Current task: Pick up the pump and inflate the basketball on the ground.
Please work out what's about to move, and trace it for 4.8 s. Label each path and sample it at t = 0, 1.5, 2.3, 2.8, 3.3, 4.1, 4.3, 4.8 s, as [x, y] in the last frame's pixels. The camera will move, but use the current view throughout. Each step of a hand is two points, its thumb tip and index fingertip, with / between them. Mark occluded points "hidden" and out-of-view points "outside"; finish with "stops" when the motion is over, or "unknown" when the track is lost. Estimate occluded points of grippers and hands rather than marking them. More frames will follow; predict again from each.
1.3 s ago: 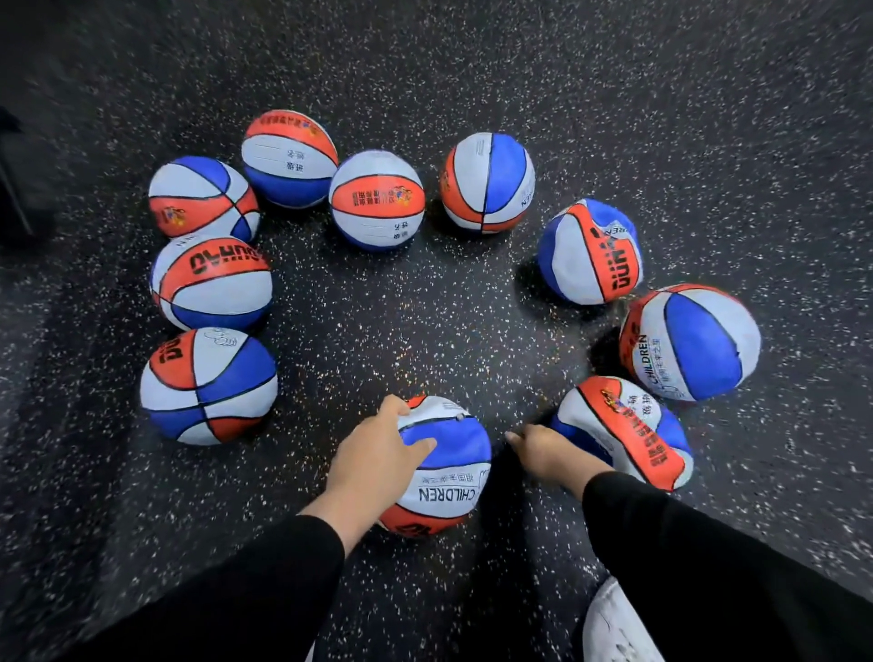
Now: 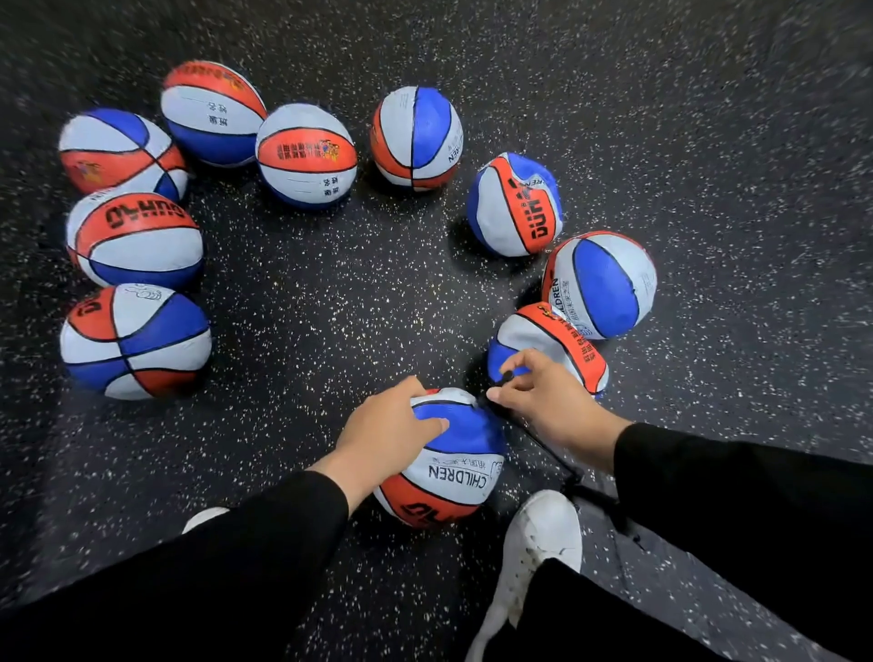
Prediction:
red, white and blue basketball: [439, 457] [439, 445] [443, 448] [442, 449] [448, 442] [453, 441] [463, 444] [430, 418]
left hand: [443, 417]/[421, 412] [443, 399]/[419, 395] [444, 399]/[424, 392] [447, 399]/[424, 393] [451, 396]/[432, 385] [452, 389]/[433, 391] [461, 390]/[442, 392] [441, 379]/[417, 361]
right hand: [489, 389]/[503, 376] [494, 378]/[501, 379] [499, 378]/[507, 375] [488, 387]/[495, 382] [480, 390]/[476, 374] [505, 402]/[504, 361] [514, 396]/[512, 359] [566, 377]/[578, 373]

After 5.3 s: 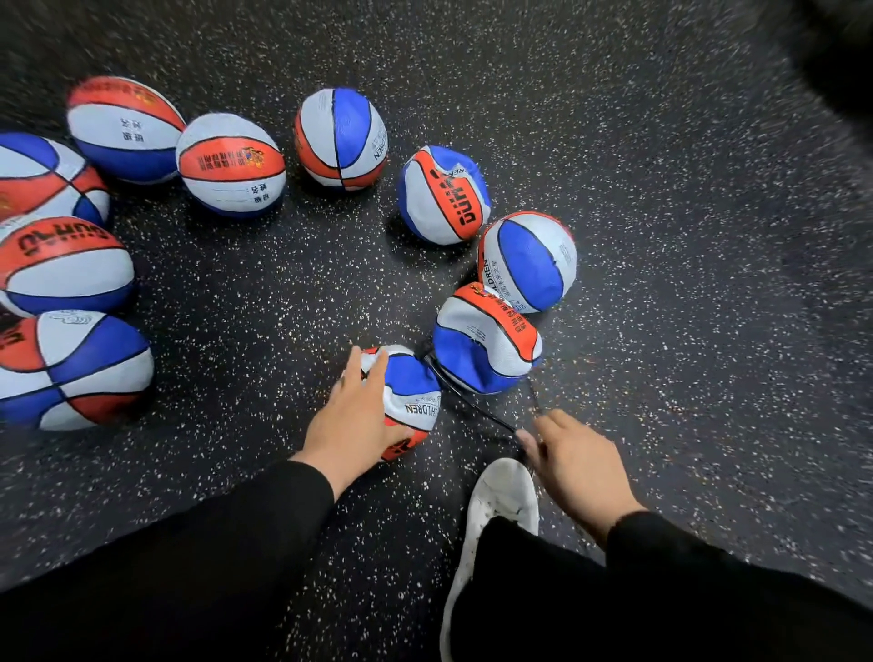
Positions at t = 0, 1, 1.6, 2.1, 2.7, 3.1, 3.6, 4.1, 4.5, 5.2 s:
black air pump with hose: [535, 450] [517, 425] [524, 436] [542, 441] [554, 428] [526, 430] [536, 435] [558, 429] [519, 430] [525, 429]
left hand: [418, 427]/[380, 346] [416, 435]/[380, 342] [419, 436]/[383, 343] [429, 423]/[386, 340] [413, 440]/[394, 339] [410, 440]/[391, 340] [411, 440]/[390, 341] [408, 444]/[388, 342] [417, 417]/[387, 341] [422, 434]/[391, 339]
right hand: [520, 432]/[537, 441] [509, 398]/[532, 431] [522, 422]/[537, 454] [540, 378]/[555, 409] [556, 350]/[601, 393] [524, 412]/[543, 443] [538, 418]/[539, 438] [572, 352]/[606, 395] [515, 416]/[537, 451] [526, 401]/[551, 440]

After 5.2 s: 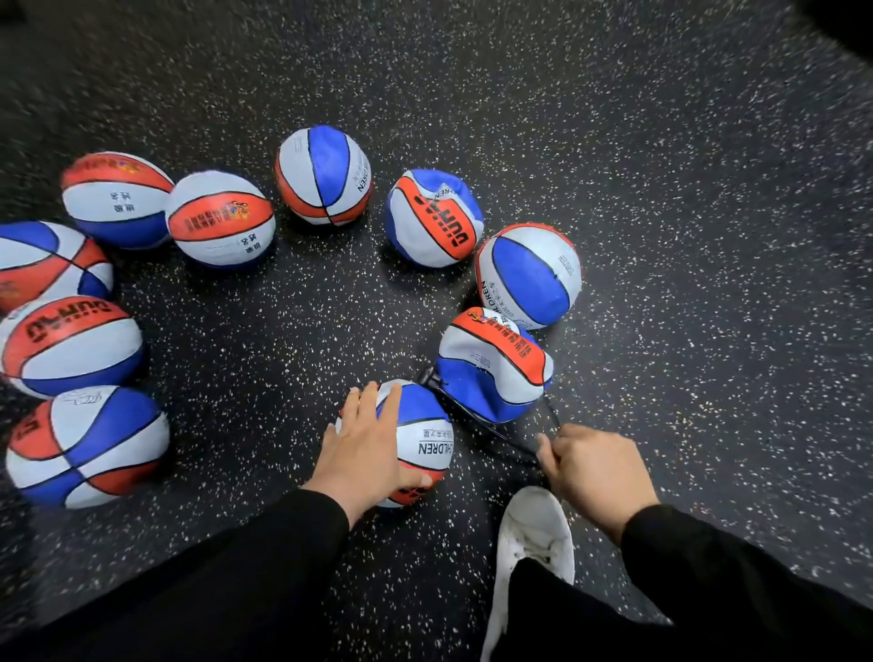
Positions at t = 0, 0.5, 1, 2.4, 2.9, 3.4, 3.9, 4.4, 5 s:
red, white and blue basketball: [394, 444] [394, 457] [400, 464] [400, 443] [387, 449] stops
black air pump with hose: [543, 464] [529, 465] [567, 474] [570, 468] [555, 478] [543, 471] [571, 471] [567, 470] [535, 460]
left hand: [435, 478]/[393, 381] [424, 449]/[386, 404] [429, 453]/[380, 398] [413, 427]/[396, 378] [413, 453]/[378, 379] [416, 453]/[380, 381] stops
right hand: [541, 433]/[573, 472] [529, 458]/[553, 493] [582, 391]/[611, 434] [575, 375]/[622, 422] [555, 427]/[589, 470] [542, 458]/[563, 493] [568, 389]/[604, 428] [562, 403]/[600, 439] [534, 446]/[563, 482]

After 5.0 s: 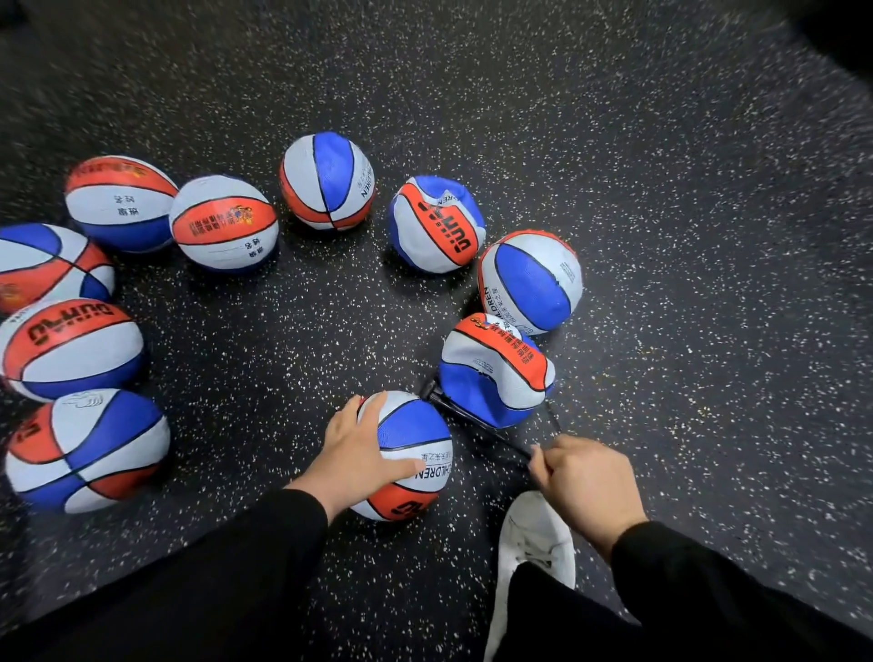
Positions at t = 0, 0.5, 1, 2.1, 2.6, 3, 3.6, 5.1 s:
red, white and blue basketball: [393, 456] [394, 454] [394, 455] [395, 456] [391, 456] [392, 456] [391, 454] [375, 471]
black air pump with hose: [537, 464] [561, 481] [579, 463] [541, 470] [575, 464] [544, 474] [542, 475] [555, 485]
left hand: [423, 462]/[380, 389] [425, 457]/[381, 385] [426, 459]/[381, 386] [426, 462]/[382, 388] [423, 461]/[379, 387] [425, 461]/[381, 388] [424, 465]/[380, 386] [390, 463]/[367, 405]
right hand: [536, 450]/[566, 486] [556, 414]/[574, 443] [571, 379]/[623, 418] [540, 441]/[566, 476] [562, 367]/[621, 408] [543, 461]/[563, 491] [544, 449]/[562, 479] [438, 408]/[454, 403]

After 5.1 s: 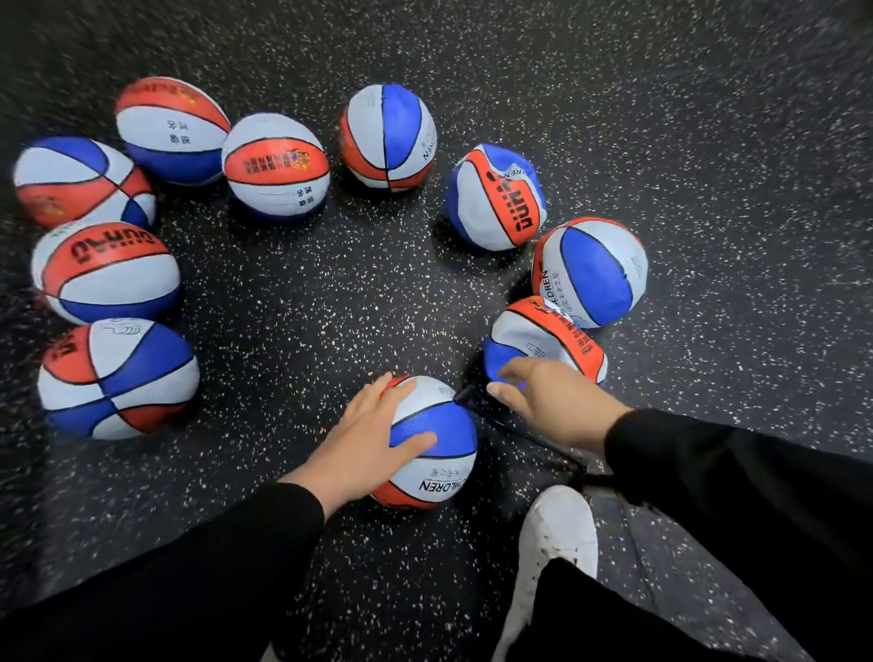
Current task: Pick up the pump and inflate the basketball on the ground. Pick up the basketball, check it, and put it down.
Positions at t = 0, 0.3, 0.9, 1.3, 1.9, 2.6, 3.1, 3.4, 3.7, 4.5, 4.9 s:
red, white and blue basketball: [415, 442] [417, 449] [422, 442] [426, 448] [411, 446] [397, 419] [123, 223] outside hidden hidden hidden
black air pump with hose: [607, 483] [594, 481] [590, 477] [587, 475] [448, 427] stops
left hand: [433, 436]/[412, 374] [445, 453]/[421, 379] [456, 440]/[435, 370] [472, 428]/[453, 370] [450, 426]/[440, 374] [314, 397]/[371, 410] outside/[71, 212] unknown
right hand: [491, 387]/[503, 385] [464, 379]/[497, 419] [475, 384]/[484, 396] [465, 398]/[482, 404] [435, 398]/[436, 405] [425, 361]/[430, 371] [221, 53]/[248, 117] outside outside unknown

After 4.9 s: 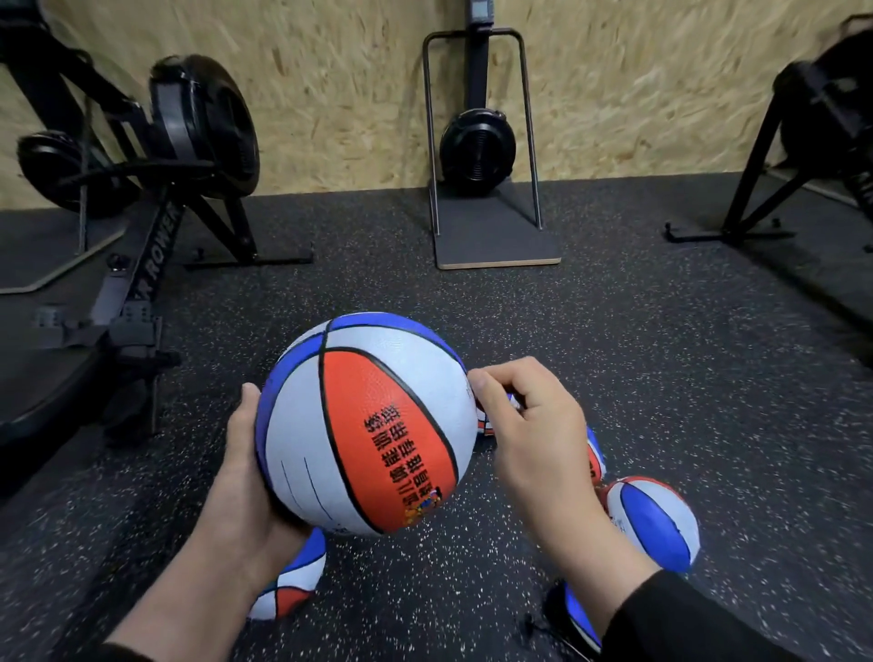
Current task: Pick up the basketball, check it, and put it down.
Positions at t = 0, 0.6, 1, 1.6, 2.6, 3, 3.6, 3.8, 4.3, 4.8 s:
red, white and blue basketball: [367, 423] [368, 429] [358, 448] [346, 451] [341, 500] [336, 503] [370, 526] [382, 539] [379, 472] [372, 467]
left hand: [254, 382]/[342, 377] [253, 391]/[335, 373] [256, 391]/[332, 396] [241, 398]/[317, 403] [263, 437]/[334, 460] [253, 439]/[322, 461] [300, 486]/[338, 500] [330, 495]/[337, 509] [367, 449]/[345, 445] [375, 466]/[359, 446]
right hand: [475, 375]/[466, 391] [474, 386]/[480, 415] [459, 423]/[470, 431] [447, 425]/[457, 447] [428, 434]/[449, 472] [423, 445]/[445, 476] [435, 475]/[413, 494] [439, 487]/[422, 512] [419, 444]/[410, 464] [406, 435]/[400, 456]

